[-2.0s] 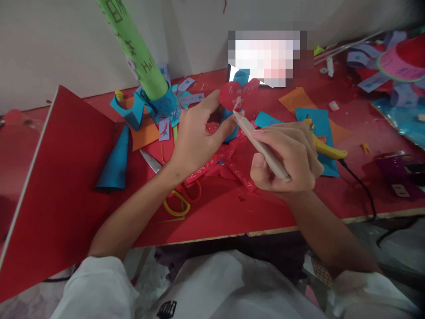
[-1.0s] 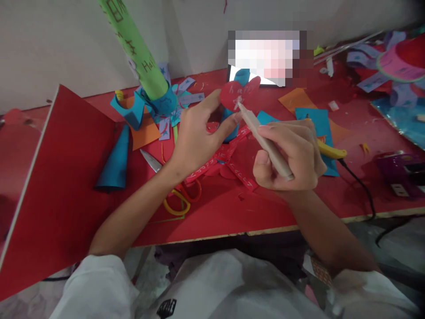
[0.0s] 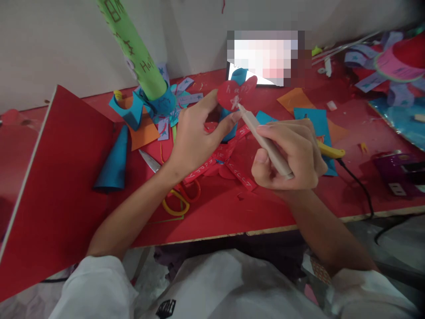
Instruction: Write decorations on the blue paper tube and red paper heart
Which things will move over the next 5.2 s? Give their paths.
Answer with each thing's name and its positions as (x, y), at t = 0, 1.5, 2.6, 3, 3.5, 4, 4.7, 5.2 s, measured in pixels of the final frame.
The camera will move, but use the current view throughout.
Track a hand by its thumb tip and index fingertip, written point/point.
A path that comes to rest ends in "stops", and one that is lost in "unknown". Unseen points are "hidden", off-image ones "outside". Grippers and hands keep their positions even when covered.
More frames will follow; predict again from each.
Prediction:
right hand: (260, 154)/(257, 132) (259, 153)/(257, 130) (260, 155)/(254, 131) (258, 156)/(252, 129) (258, 156)/(255, 128) (256, 155)/(252, 134) (259, 157)/(261, 128) (262, 154)/(261, 124)

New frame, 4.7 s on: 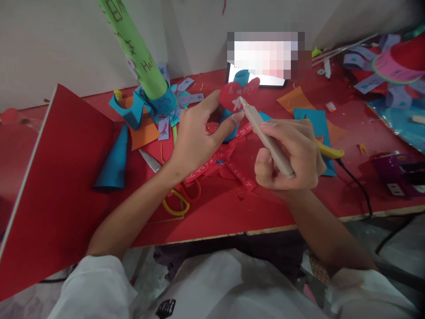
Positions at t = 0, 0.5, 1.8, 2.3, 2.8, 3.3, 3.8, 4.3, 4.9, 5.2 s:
white marker pen: (267, 138) (267, 139) (285, 105) (270, 103) (283, 100) (282, 99) (281, 99) (281, 100) stops
blue paper tube with red heart and red base: (229, 121) (229, 120) (215, 97) (197, 86) (211, 98) (214, 99) (216, 99) (217, 99) (213, 94) (210, 104)
left hand: (251, 118)/(237, 110) (252, 116)/(236, 112) (222, 110)/(217, 93) (205, 96)/(200, 87) (229, 116)/(214, 99) unknown
right hand: (260, 156)/(262, 128) (263, 154)/(261, 124) (278, 120)/(285, 96) (269, 106)/(268, 98) (279, 104)/(282, 92) (281, 101)/(280, 93) (279, 102)/(278, 93) stops

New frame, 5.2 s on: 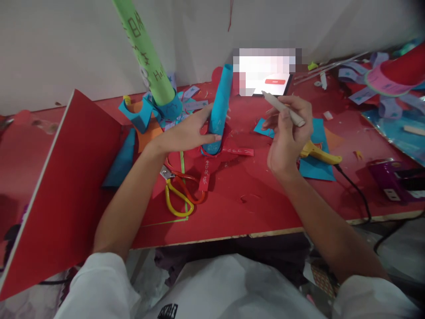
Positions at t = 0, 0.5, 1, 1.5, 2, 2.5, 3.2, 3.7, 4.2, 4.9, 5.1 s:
white marker pen: (284, 109) (282, 110) (282, 110) (282, 109) (284, 108) (289, 108) (287, 108) (281, 111) (287, 109) (292, 128) (275, 137)
blue paper tube with red heart and red base: (220, 110) (221, 110) (222, 109) (222, 113) (225, 114) (219, 110) (212, 105) (209, 107) (233, 110) (232, 113) (238, 115)
left hand: (226, 139)/(228, 114) (230, 135)/(221, 110) (219, 148)/(224, 113) (230, 127)/(226, 119) (239, 124)/(223, 117) unknown
right hand: (284, 108)/(281, 103) (283, 108)/(280, 103) (283, 109)/(280, 102) (282, 109)/(280, 103) (286, 108)/(283, 101) (290, 109)/(288, 101) (283, 112)/(280, 102) (279, 113)/(271, 110) (284, 111)/(279, 103) (285, 134)/(280, 120) (269, 143)/(270, 129)

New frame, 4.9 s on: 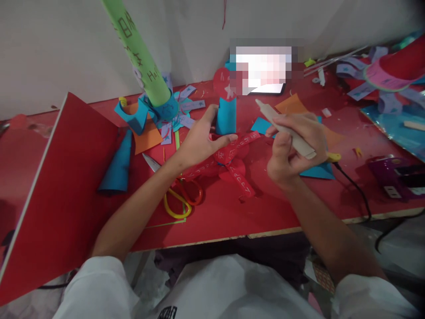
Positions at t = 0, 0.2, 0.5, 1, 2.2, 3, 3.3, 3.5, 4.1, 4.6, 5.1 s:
white marker pen: (286, 129) (268, 139) (260, 147) (257, 145) (255, 147) (257, 148) (258, 148) (260, 148) (260, 148) (260, 151) (254, 152)
left hand: (239, 138)/(226, 119) (242, 140)/(230, 119) (243, 139)/(231, 120) (243, 140)/(234, 122) (244, 143)/(234, 124) stops
right hand: (278, 136)/(273, 121) (262, 145)/(263, 131) (256, 152)/(253, 141) (253, 152)/(248, 137) (251, 152)/(248, 138) (253, 152)/(250, 139) (255, 152)/(249, 140) (255, 151)/(250, 140) (256, 151)/(251, 140) (254, 152)/(249, 142) (251, 155)/(245, 144)

